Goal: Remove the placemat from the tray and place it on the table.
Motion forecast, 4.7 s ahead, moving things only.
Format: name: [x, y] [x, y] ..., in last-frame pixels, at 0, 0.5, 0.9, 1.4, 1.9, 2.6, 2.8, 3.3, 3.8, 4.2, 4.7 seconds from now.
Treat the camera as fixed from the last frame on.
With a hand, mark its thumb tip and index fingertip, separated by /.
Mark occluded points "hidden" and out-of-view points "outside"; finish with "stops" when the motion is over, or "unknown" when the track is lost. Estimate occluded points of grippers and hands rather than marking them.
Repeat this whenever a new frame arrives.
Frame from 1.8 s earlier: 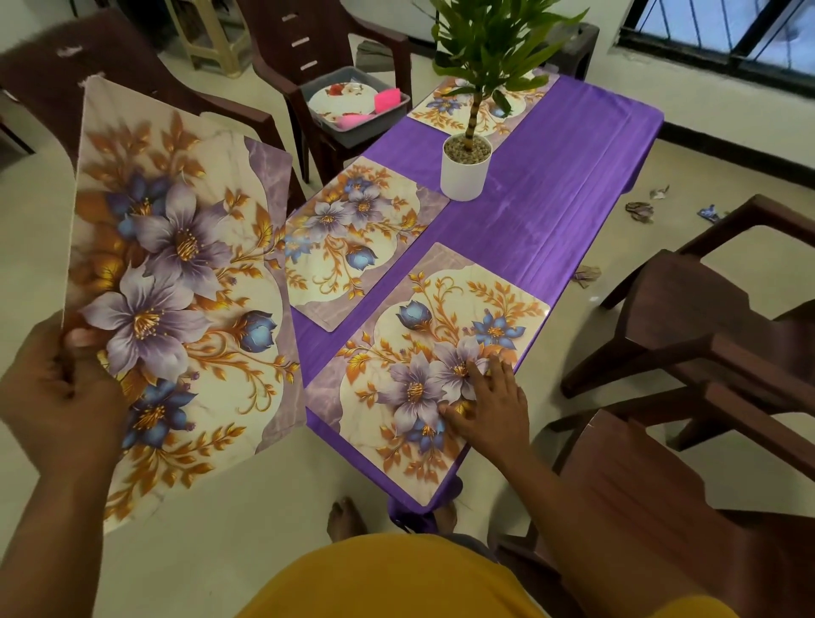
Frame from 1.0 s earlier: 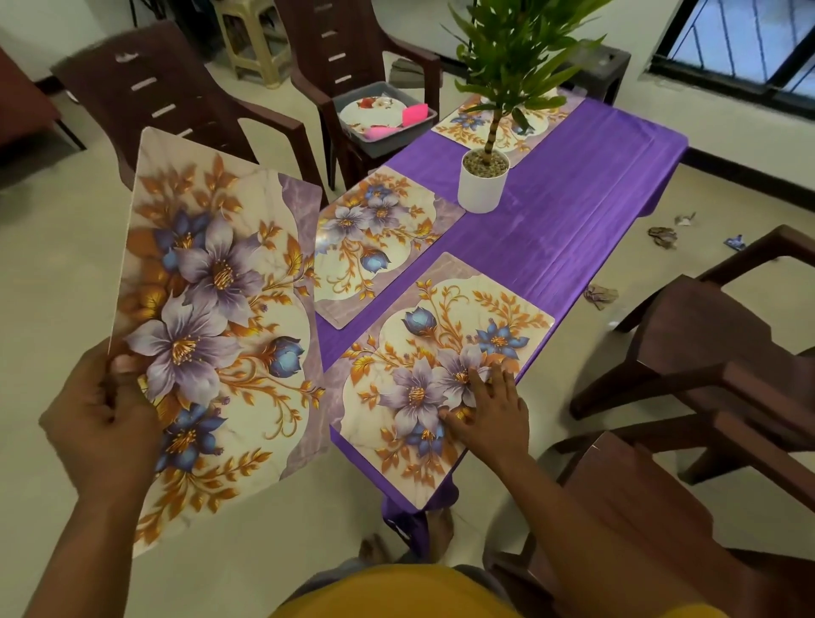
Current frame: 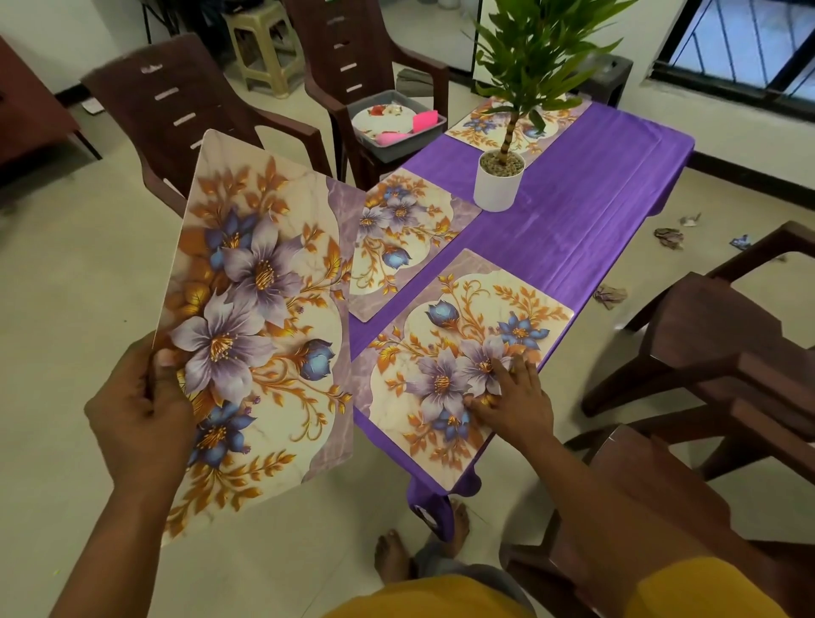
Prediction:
floral placemat: [257, 326] [291, 320] [363, 309] [463, 240] [534, 222] [561, 245] [588, 231] [632, 185] [629, 173] [613, 172] [606, 175]
left hand: [160, 354]/[175, 343] [198, 345]/[216, 334] [282, 341]/[296, 326] [322, 272]/[292, 247] [433, 242]/[438, 224] [474, 266]/[474, 250] [504, 250]/[501, 238] [578, 222]/[571, 213] [585, 214]/[579, 205] [590, 203]/[558, 203] [647, 211]/[585, 210]
right hand: [466, 395]/[497, 355] [462, 360]/[482, 345] [487, 332]/[478, 318] [568, 215]/[560, 214] [567, 151]/[561, 155] [654, 196]/[653, 186] [665, 183]/[659, 173] [678, 140]/[669, 131] [671, 120]/[663, 115] [646, 126]/[638, 119] [638, 174]/[605, 166]

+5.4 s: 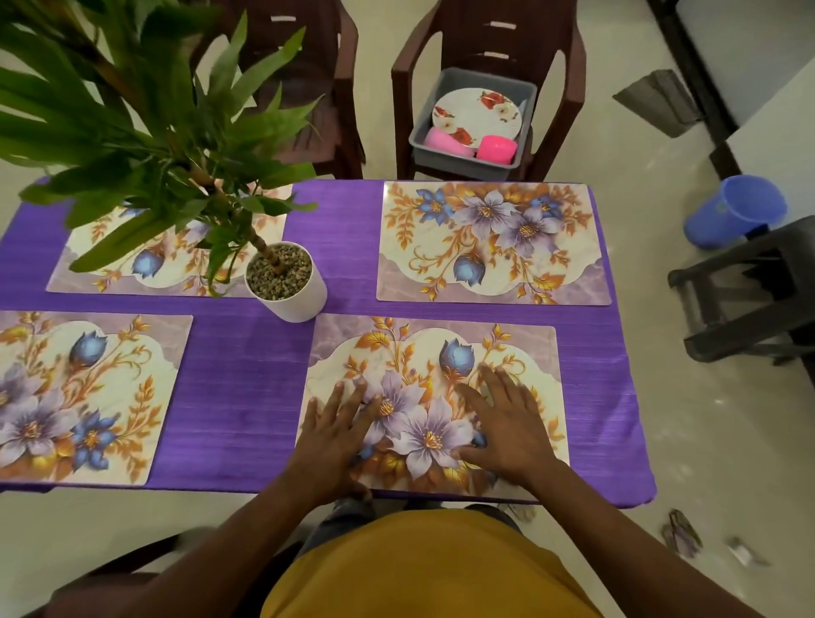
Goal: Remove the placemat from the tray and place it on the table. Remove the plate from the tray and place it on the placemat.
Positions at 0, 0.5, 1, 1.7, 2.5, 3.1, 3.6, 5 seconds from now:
floral placemat: [432, 401] [437, 399] [434, 397] [433, 398] [422, 398] [420, 398] [415, 396] [352, 378]
left hand: [375, 509]/[374, 405] [379, 515]/[380, 408] [390, 501]/[383, 404] [387, 508]/[382, 408] [375, 504]/[369, 409] [373, 495]/[368, 404] [378, 443]/[369, 406] [806, 469]/[808, 467]
right hand: [453, 445]/[461, 381] [461, 446]/[469, 382] [459, 458]/[462, 388] [460, 495]/[458, 400] [448, 499]/[442, 401] [445, 494]/[440, 400] [445, 474]/[441, 398] outside

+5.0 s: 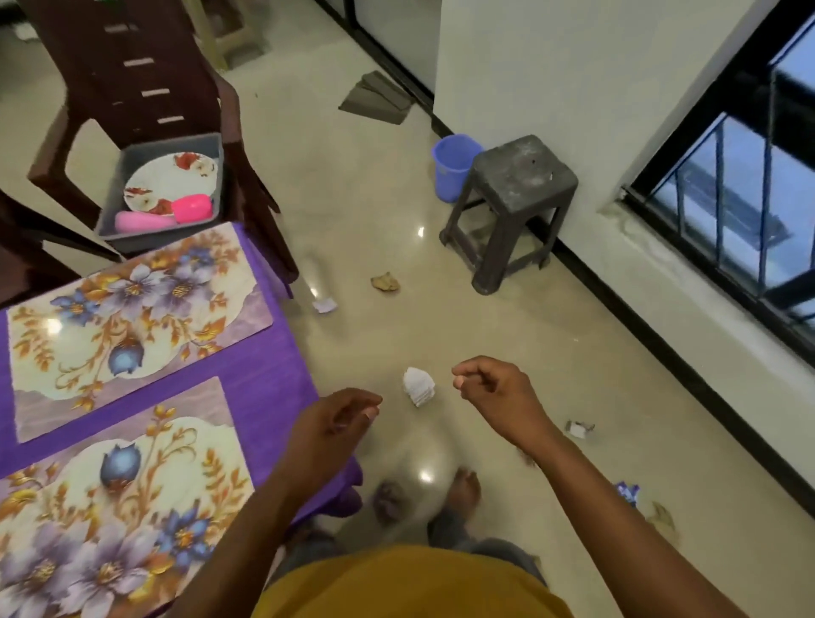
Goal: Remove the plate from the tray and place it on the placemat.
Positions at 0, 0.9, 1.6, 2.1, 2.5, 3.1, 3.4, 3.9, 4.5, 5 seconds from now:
white plate with red roses: [171, 183] [171, 183] [171, 183] [171, 183] [171, 183] [169, 181] [177, 190] [181, 196] [147, 137] [97, 115]
stack of white plates with red roses: hidden hidden hidden hidden hidden hidden hidden hidden [128, 114] [73, 72]
left hand: [371, 409]/[380, 404] [358, 223]/[366, 215] [230, 150]/[236, 141] [170, 133]/[176, 128] [119, 131]/[127, 130] [153, 173]/[161, 188] [160, 177]/[160, 180] [158, 182]/[166, 193] [114, 141]/[129, 144] [59, 110]/[75, 112]
right hand: [459, 382]/[452, 376] [418, 207]/[414, 206] [274, 124]/[270, 125] [206, 93]/[202, 96] [164, 96]/[163, 99] [176, 130]/[178, 132] [175, 148]/[180, 148] [166, 153]/[169, 155] [130, 81]/[127, 82] [48, 35]/[43, 39]

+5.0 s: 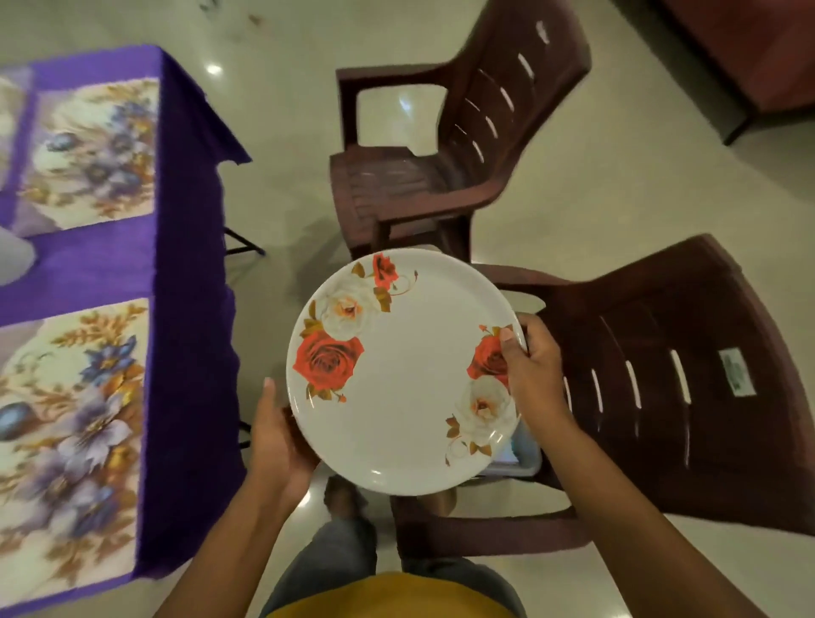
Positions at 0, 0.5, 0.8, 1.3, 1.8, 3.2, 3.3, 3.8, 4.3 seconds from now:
white plate with red roses: [406, 371] [230, 442] [118, 481] [87, 487] hidden hidden hidden [72, 443] [72, 443]
stack of white plates with red roses: [405, 375] [193, 464] [45, 520] outside hidden hidden hidden hidden hidden
left hand: [273, 380]/[324, 378] [29, 502]/[102, 463] outside outside unknown
right hand: [508, 329]/[501, 322] [286, 353]/[314, 361] [153, 382]/[163, 394] [53, 397]/[47, 409] unknown

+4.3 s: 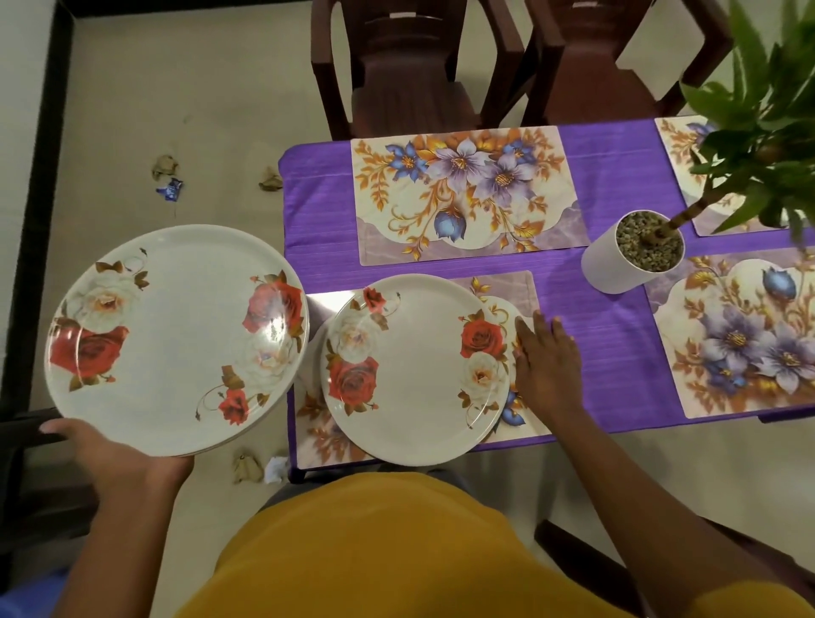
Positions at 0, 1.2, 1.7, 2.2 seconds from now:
white plate with red roses: [415, 368] hidden hidden [411, 388]

